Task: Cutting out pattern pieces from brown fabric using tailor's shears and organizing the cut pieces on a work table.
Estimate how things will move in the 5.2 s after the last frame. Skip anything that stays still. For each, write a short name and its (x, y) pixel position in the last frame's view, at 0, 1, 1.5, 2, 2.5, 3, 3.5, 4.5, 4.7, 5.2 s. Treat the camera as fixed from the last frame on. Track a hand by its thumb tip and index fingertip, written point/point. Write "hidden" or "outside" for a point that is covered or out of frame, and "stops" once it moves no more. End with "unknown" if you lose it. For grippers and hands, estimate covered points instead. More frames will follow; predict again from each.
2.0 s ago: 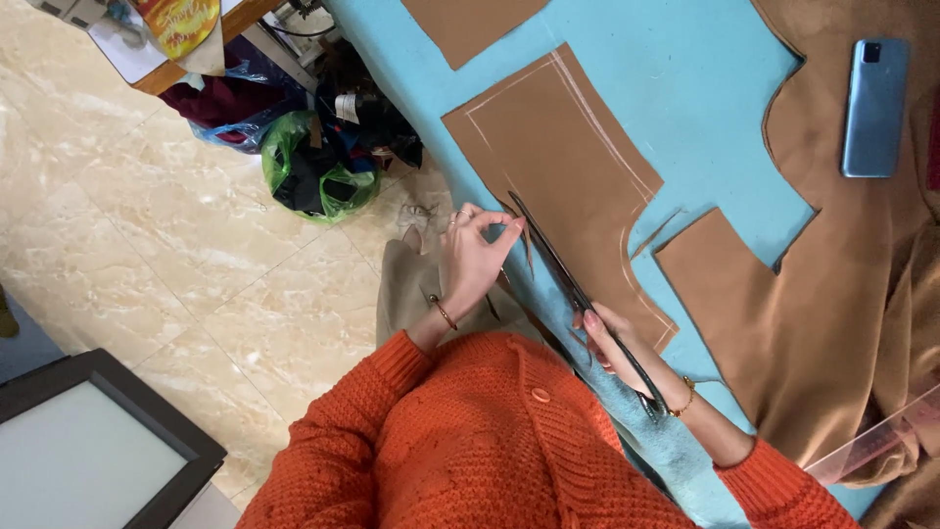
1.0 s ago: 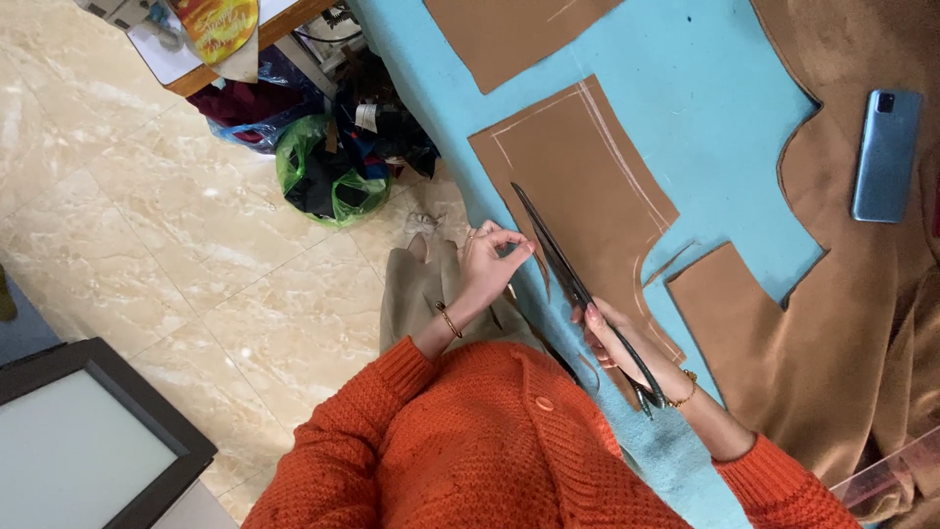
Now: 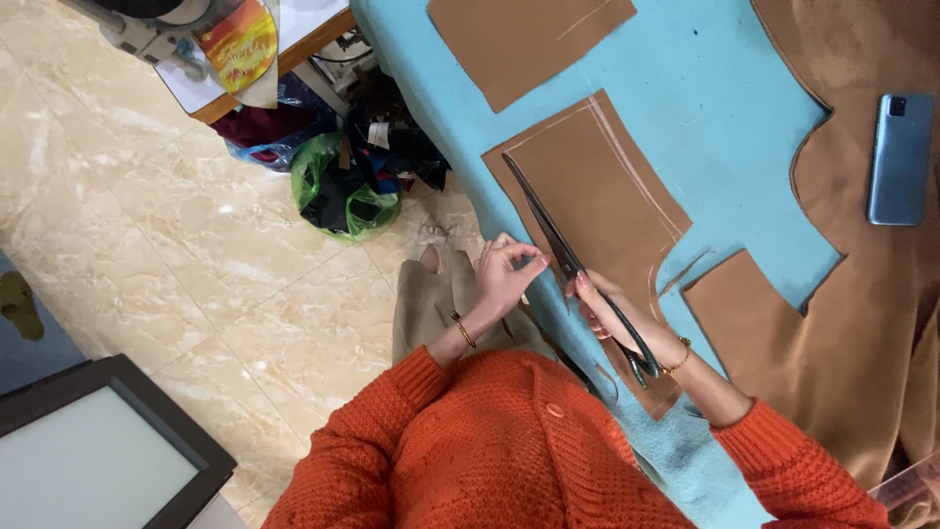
tailor's shears with dark green handles: (568, 263) (561, 246) (671, 314) (631, 369) (595, 433) (607, 420) (760, 399) (794, 378) (792, 388) (792, 388)
long curved chalk-marked brown fabric piece: (605, 223) (607, 226) (607, 235) (607, 235) (607, 235) (610, 233) (602, 229) (609, 238) (606, 241) (630, 303)
thin brown fabric offcut strip: (555, 273) (553, 270) (417, 181) hidden hidden hidden hidden hidden hidden hidden
newspaper pattern template: hidden hidden hidden hidden outside outside outside outside outside (825, 104)
left hand: (549, 260)/(541, 261) (548, 261)/(542, 261) (385, 186)/(385, 185) (384, 69)/(362, 62) (537, 291)/(560, 291) (564, 301)/(612, 286) (567, 293)/(599, 266) outside outside (691, 92)/(687, 77)
right hand: (578, 270)/(575, 298) (569, 256)/(564, 284) (689, 336)/(639, 339) (652, 399)/(603, 370) (605, 457)/(571, 421) (609, 441)/(588, 416) (731, 396)/(777, 405) (707, 391)/(771, 397) (663, 361)/(720, 358) (668, 289)/(647, 221)

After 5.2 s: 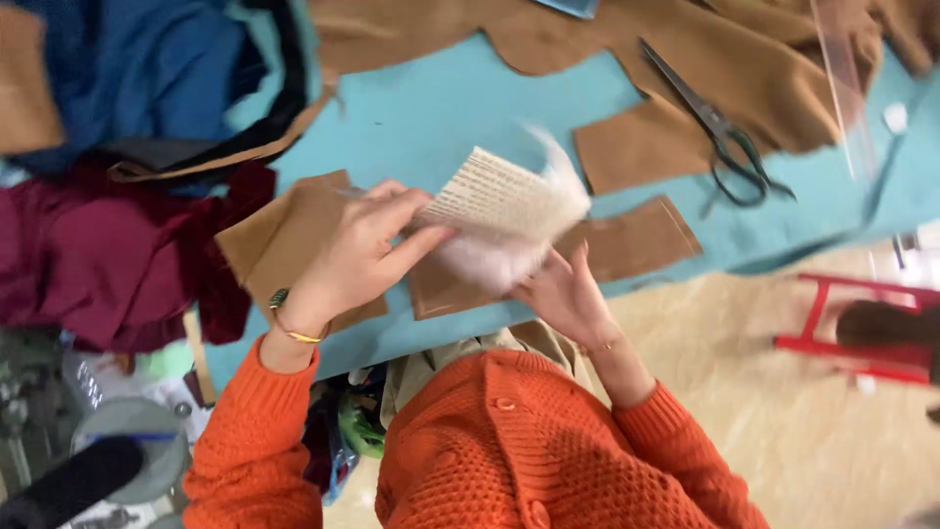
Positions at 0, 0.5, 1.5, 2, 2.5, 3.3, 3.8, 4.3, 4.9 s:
long curved chalk-marked brown fabric piece: (587, 253) (572, 223) stops
newspaper pattern template: (499, 213) (523, 249) (525, 239) (539, 238) (538, 241) (533, 238) (516, 237) (508, 239) (502, 239)
white tailor's chalk: (896, 118) hidden hidden hidden (894, 120) outside (674, 274) (621, 269) (634, 298)
left hand: (440, 229)/(428, 228) (513, 211)/(505, 193) (594, 299)/(609, 257) (594, 298)/(612, 253) (598, 295)/(615, 255) (598, 290)/(617, 252) (580, 270)/(595, 261) (575, 277)/(602, 267) (582, 285)/(596, 268)
right hand: (589, 242)/(523, 231) (649, 243)/(676, 231) (659, 238)/(694, 220) (795, 184)/(815, 177) (884, 122)/(903, 124) outside (662, 289)/(671, 277) (611, 279)/(614, 267) (625, 307)/(619, 297)

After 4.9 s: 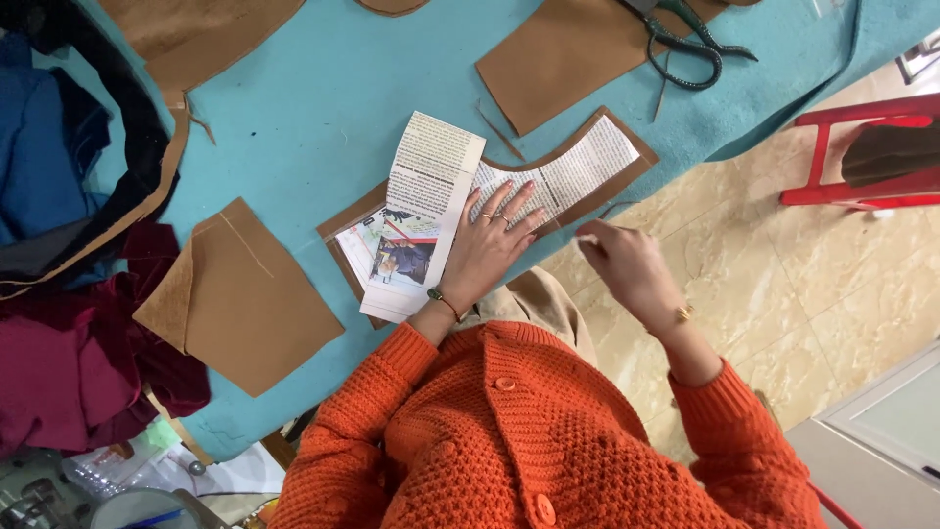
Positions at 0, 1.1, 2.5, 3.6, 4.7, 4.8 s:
long curved chalk-marked brown fabric piece: (507, 165) (507, 165) (507, 165) (448, 211) (442, 212) (439, 214)
newspaper pattern template: (433, 213) (218, 114) (216, 124) stops
white tailor's chalk: (585, 240) outside (609, 348) (647, 147) (529, 269) (563, 238)
long clear plastic ruler: (827, 7) outside (512, 171) (531, 195) (506, 158) (504, 160)
left hand: (534, 234)/(544, 211) (297, 164)/(228, 89) (549, 236)/(533, 186) (539, 226)/(533, 212) (541, 219)/(562, 210) (539, 219)/(547, 218)
right hand: (585, 244)/(577, 234) outside (617, 347)/(606, 350) (643, 148)/(656, 151) (527, 280)/(534, 266) (563, 241)/(566, 234)

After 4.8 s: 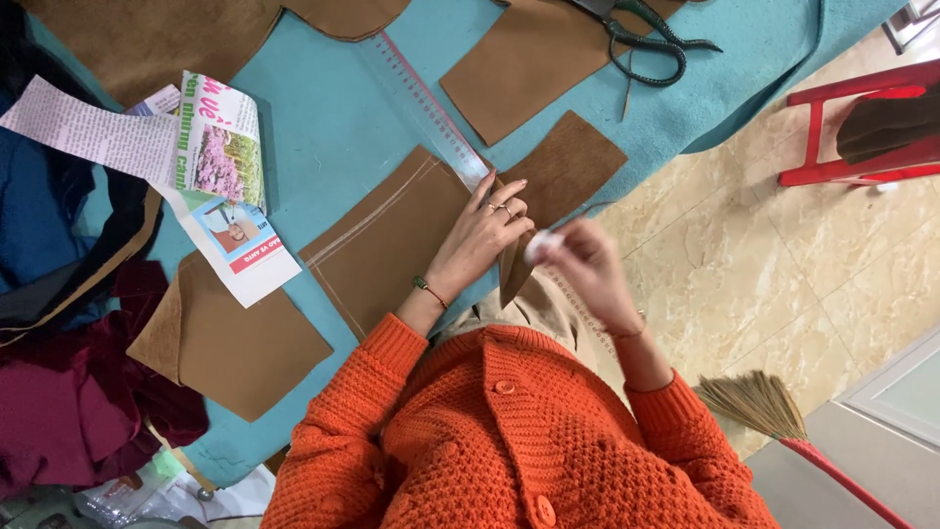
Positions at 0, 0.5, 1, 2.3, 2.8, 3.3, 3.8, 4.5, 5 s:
white tailor's chalk: (540, 245) (531, 213) (525, 209) (600, 254) (539, 238) (558, 221) (557, 261) (555, 315) (653, 228)
long clear plastic ruler: (473, 173) (474, 175) (477, 176) (475, 172) (474, 170) (475, 174) (476, 174) (491, 195) (612, 66)
left hand: (519, 226)/(528, 224) (522, 232)/(518, 229) (516, 229)/(518, 234) (519, 207)/(528, 206) (539, 199)/(595, 170) (530, 213)/(523, 220) (522, 215)/(526, 219) (544, 179)/(543, 127) (505, 243)/(494, 233)
right hand: (540, 248)/(543, 241) (531, 218)/(534, 215) (528, 217)/(533, 212) (596, 246)/(603, 247) (534, 242)/(541, 239) (556, 217)/(559, 214) (551, 239)/(553, 238) (555, 310)/(554, 306) (663, 217)/(661, 219)

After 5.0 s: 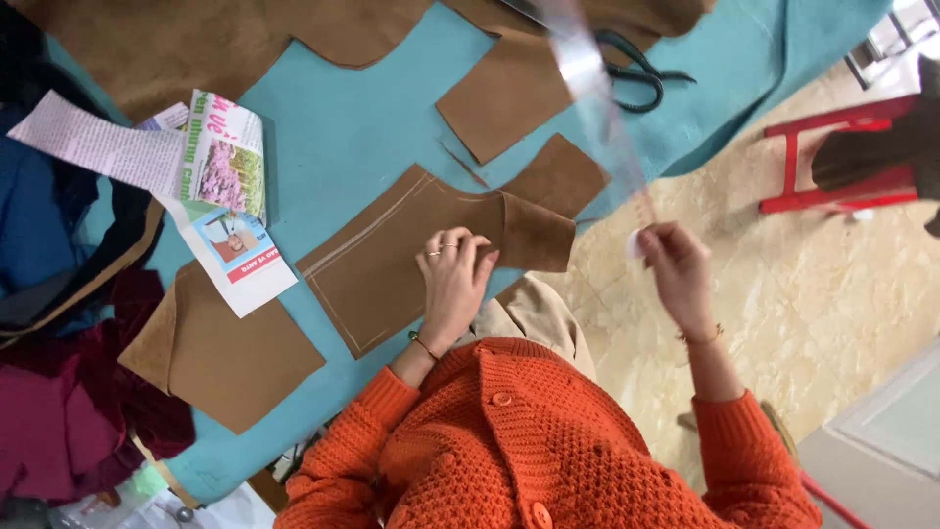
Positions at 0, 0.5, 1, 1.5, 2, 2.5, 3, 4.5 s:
long curved chalk-marked brown fabric piece: (416, 240) (443, 237) (442, 235) (445, 238) (444, 241) (425, 250) (383, 225) (383, 199)
white tailor's chalk: (636, 244) (683, 120) outside stops
long clear plastic ruler: (595, 96) (637, 19) outside outside stops
left hand: (495, 256)/(485, 248) (539, 153)/(550, 145) (554, 218)/(524, 209) (616, 218)/(607, 196) (351, 298)/(290, 307) (352, 310)/(333, 297) (459, 326)/(475, 311) (365, 126)/(323, 95)
right hand: (645, 234)/(643, 236) (695, 105)/(694, 105) outside (618, 126)/(612, 112) (565, 166)/(568, 119) (548, 140)/(556, 125) (302, 78)/(293, 75) (459, 138)/(452, 132)

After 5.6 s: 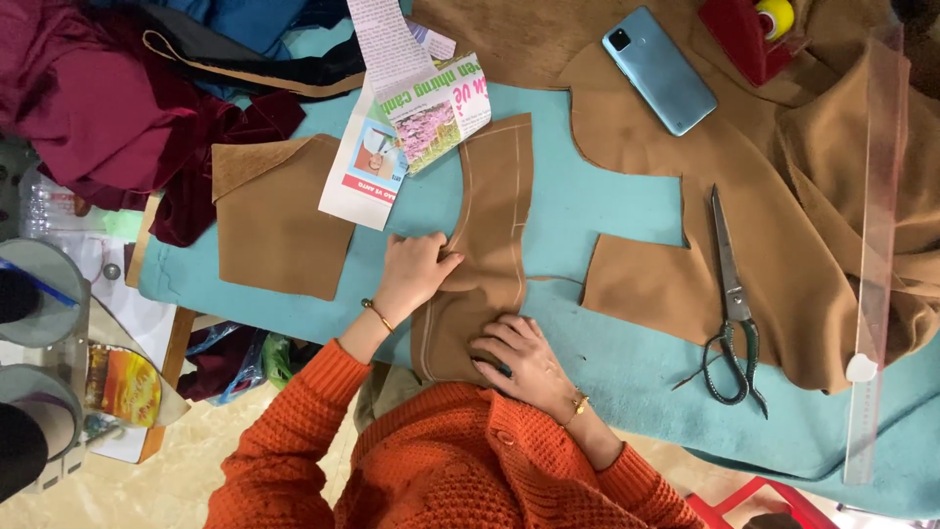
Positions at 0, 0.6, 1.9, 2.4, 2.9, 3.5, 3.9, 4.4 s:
tailor's shears with dark green handles: (736, 303) (736, 303) (731, 297) (732, 303) (733, 303) (661, 359) (544, 342) (518, 336)
long curved chalk-marked brown fabric piece: (485, 257) (488, 257) (480, 247) (480, 275) (472, 255) (473, 245) (478, 236) (477, 231)
left hand: (458, 260)/(442, 255) (506, 213)/(505, 177) (542, 313)/(544, 247) (527, 226)/(516, 175) (522, 250)/(514, 201) (516, 307)/(511, 249) (498, 267)/(509, 256) (496, 258)/(506, 254)
right hand: (475, 363)/(474, 346) (477, 364)/(469, 346) (697, 319)/(721, 300) (704, 334)/(749, 318) (716, 363)/(755, 325) (621, 380)/(637, 356) (545, 374)/(520, 335) (510, 360)/(525, 324)

